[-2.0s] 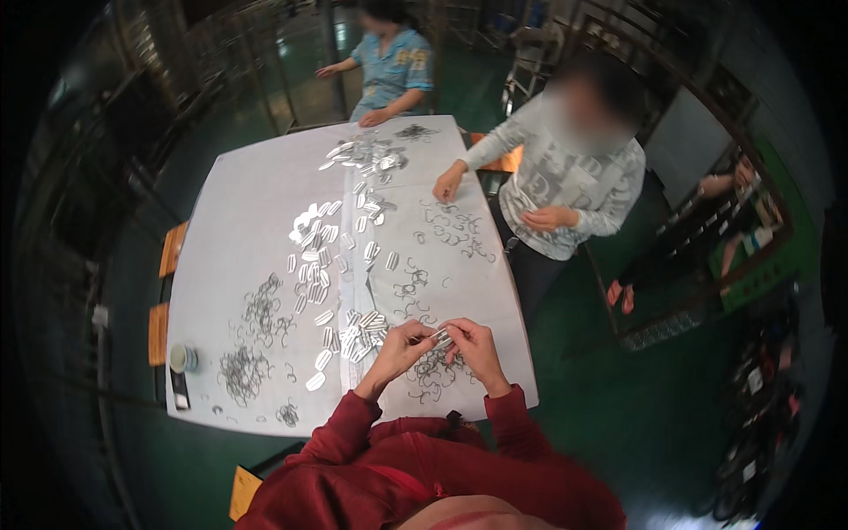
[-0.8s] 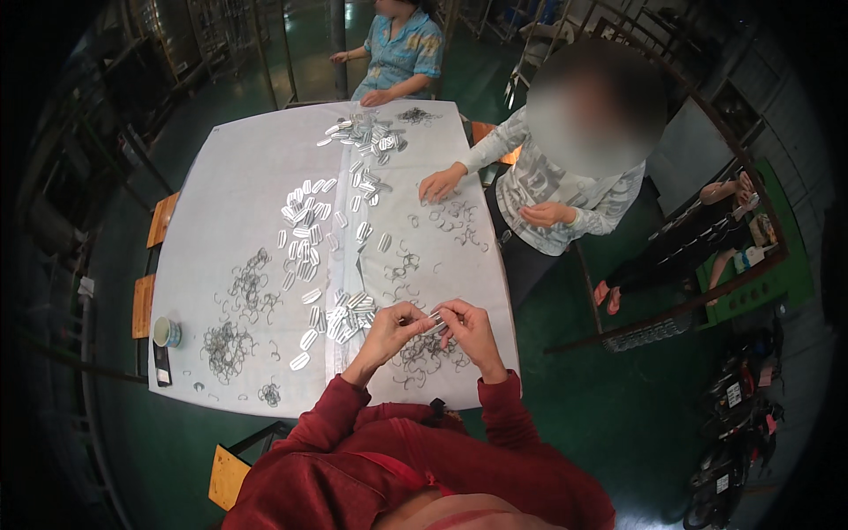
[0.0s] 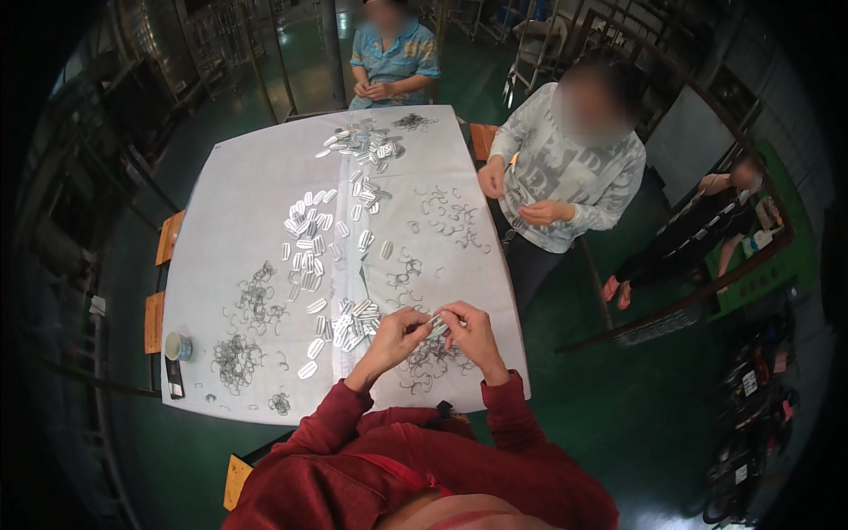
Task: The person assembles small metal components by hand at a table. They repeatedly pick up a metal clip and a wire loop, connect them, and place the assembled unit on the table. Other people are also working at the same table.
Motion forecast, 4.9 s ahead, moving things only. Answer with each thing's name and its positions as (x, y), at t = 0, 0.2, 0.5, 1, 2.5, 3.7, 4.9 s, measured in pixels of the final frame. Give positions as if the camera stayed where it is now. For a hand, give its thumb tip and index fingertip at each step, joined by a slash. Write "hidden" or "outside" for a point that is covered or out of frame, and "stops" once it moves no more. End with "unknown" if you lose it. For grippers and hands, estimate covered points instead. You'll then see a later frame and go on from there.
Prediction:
slotted metal plate: (436, 323) (437, 322) (438, 322) (436, 322) (443, 347) (431, 339) (435, 348)
left hand: (433, 329)/(428, 326) (432, 327)/(428, 322) (434, 327)/(428, 324) (431, 325)/(428, 323) (430, 354)/(436, 345) (421, 347)/(422, 338) (428, 353)/(427, 344)
right hand: (443, 314)/(437, 315) (444, 311)/(437, 312) (444, 311)/(437, 314) (442, 310)/(435, 312) (443, 331)/(439, 340) (431, 328)/(423, 335) (439, 336)/(433, 333)

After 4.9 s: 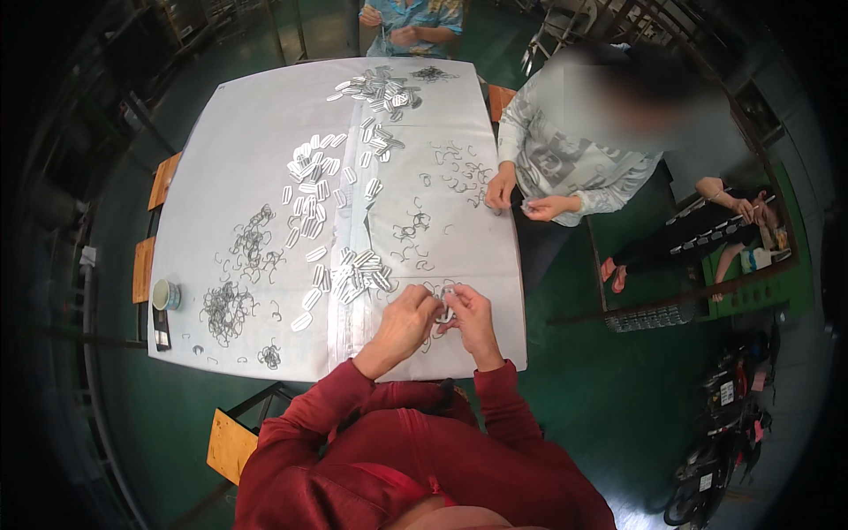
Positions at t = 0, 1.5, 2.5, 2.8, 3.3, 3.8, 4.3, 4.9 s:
slotted metal plate: (444, 306) (383, 283) (363, 279) (366, 293) (355, 283) (354, 273) (353, 264) (376, 255)
left hand: (437, 310)/(436, 301) (375, 295)/(375, 300) (352, 289)/(362, 289) (357, 296)/(359, 297) (347, 287)/(351, 288) (348, 275)/(350, 276) (347, 272)/(350, 271) (367, 263)/(369, 267)
right hand: (448, 294)/(441, 290) (384, 287)/(388, 277) (370, 291)/(373, 280) (365, 298)/(369, 287) (352, 288)/(354, 276) (353, 274)/(354, 263) (355, 268)/(355, 257) (374, 257)/(376, 247)

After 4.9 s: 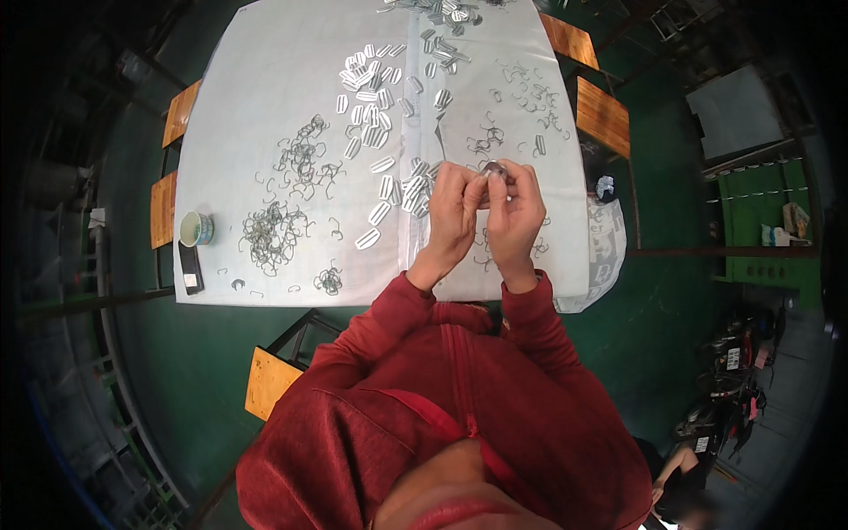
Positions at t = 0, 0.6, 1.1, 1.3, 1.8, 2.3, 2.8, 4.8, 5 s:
slotted metal plate: (493, 171) (487, 184) (484, 186) (489, 188) (501, 178) (498, 196) (479, 203) (464, 232) (446, 227)
curved wire hook: hidden hidden hidden hidden hidden (436, 218) (464, 199) (412, 250) (403, 248)
left hand: (481, 178)/(478, 182) (472, 192)/(470, 194) (471, 192)/(470, 195) (476, 195)/(476, 194) (432, 202)/(436, 184) (432, 226)/(433, 216) (460, 208)/(466, 201) (413, 247)/(408, 248) (401, 248)/(395, 248)
right hand: (494, 173)/(495, 162) (485, 187)/(485, 177) (484, 189)/(484, 180) (487, 192)/(487, 182) (514, 174)/(504, 170) (495, 196)/(493, 194) (480, 200)/(473, 195) (470, 228)/(468, 229) (442, 221)/(443, 212)

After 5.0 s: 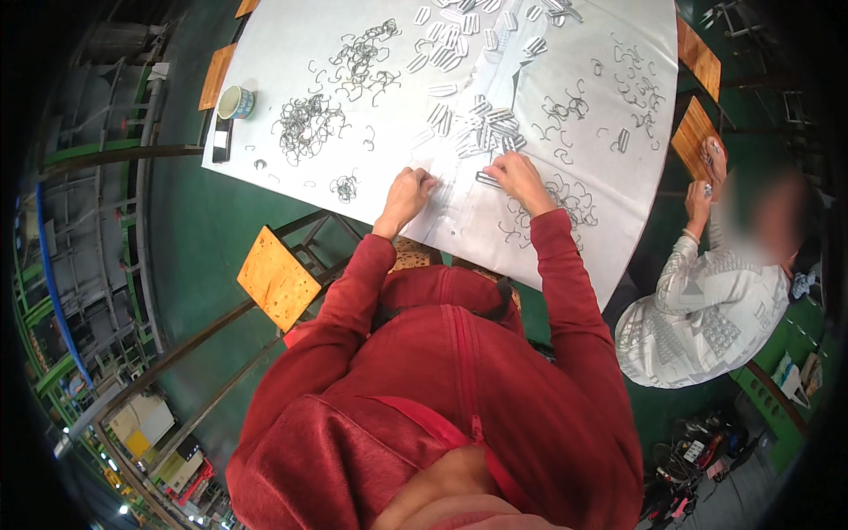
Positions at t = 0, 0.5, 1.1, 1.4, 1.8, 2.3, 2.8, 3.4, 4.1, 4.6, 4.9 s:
slotted metal plate: hidden hidden hidden hidden hidden hidden hidden hidden (514, 195) (464, 262) (435, 262)
bunch of slotted metal plates: (453, 24) (453, 24) (453, 24) (453, 24) (461, 1) (472, 12) (466, 27) (468, 44) stops
left hand: (434, 182)/(428, 180) (445, 183)/(441, 179) (455, 89)/(450, 62) (451, 76)/(459, 66) (453, 9)/outside (487, 18)/(483, 3) outside (444, 143)/(463, 122) (386, 177)/(396, 166) (425, 173)/(434, 166) (436, 171)/(442, 169)
right hand: (488, 171)/(494, 162) (494, 155)/(498, 126) (483, 144)/(490, 119) (507, 88)/(519, 68) (535, 57)/(548, 49) (525, 58)/(537, 46) unknown

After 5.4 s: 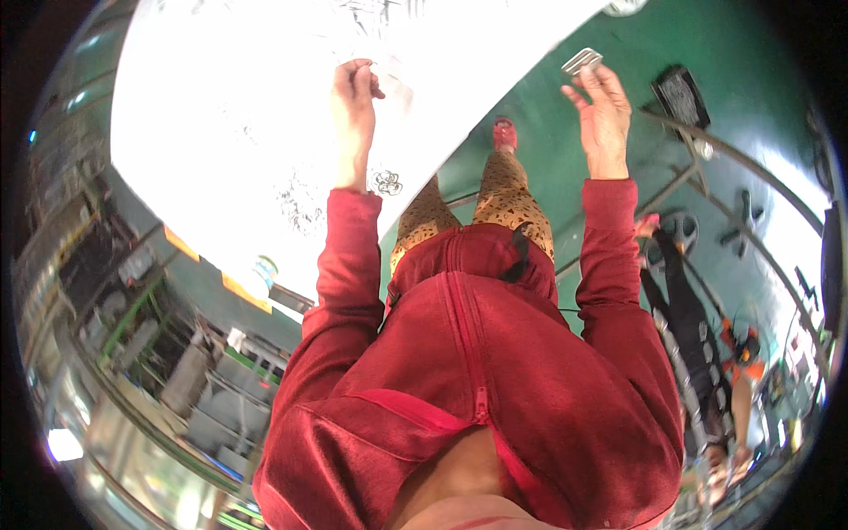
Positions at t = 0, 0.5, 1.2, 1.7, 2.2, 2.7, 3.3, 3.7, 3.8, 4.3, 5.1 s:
slotted metal plate: (582, 62) (556, 110) (499, 193) hidden hidden hidden (416, 263) (423, 258) (425, 255) (436, 238) (438, 248)
slotted metal plate: hidden hidden (340, 109) (334, 105) (373, 94) (419, 127) (395, 251) (403, 297) (404, 297) (418, 280) (419, 299)
curved wire hook: (372, 66) (463, 90) (501, 179) (443, 279) (417, 276) (428, 280) (408, 257) (420, 251) (422, 247) (435, 239) (437, 250)
left hand: (369, 72)/(374, 69) (456, 91)/(460, 91) (497, 184)/(495, 176) (447, 279)/(445, 269) (422, 279)/(422, 267) (429, 279)/(429, 269) (412, 258)/(414, 252) (422, 250)/(421, 242) (426, 249)/(424, 240) (337, 130)/(335, 124) (373, 167)/(375, 157)
right hand: (589, 74)/(589, 64) (566, 119)/(571, 102) (504, 193)/(508, 159) (360, 94)/(359, 76) (399, 74)/(396, 63) (425, 106)/(422, 80) (408, 209)/(404, 185) (423, 244)/(421, 228) (426, 243)/(424, 228) (452, 222)/(451, 208) (453, 240)/(452, 229)

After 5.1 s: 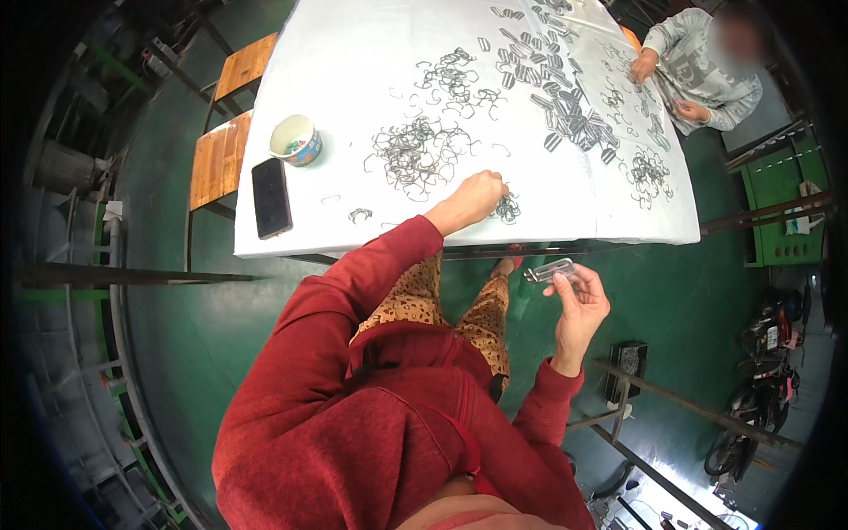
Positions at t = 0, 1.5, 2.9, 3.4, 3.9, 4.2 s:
slotted metal plate: (553, 270) (564, 270) (562, 241) (573, 249) (592, 256) (576, 266)
curved wire hook: (506, 193) (567, 256) (549, 254) hidden hidden hidden
left hand: (495, 197)/(503, 194) (556, 259)/(555, 254) (541, 263)/(541, 257) (524, 249)/(525, 222) (417, 93)/(415, 94) (484, 136)/(487, 135)
right hand: (557, 275)/(566, 265) (559, 269)/(563, 255) (566, 247)/(577, 231) (570, 266)/(583, 249) (565, 272)/(573, 259) (563, 276)/(569, 264)

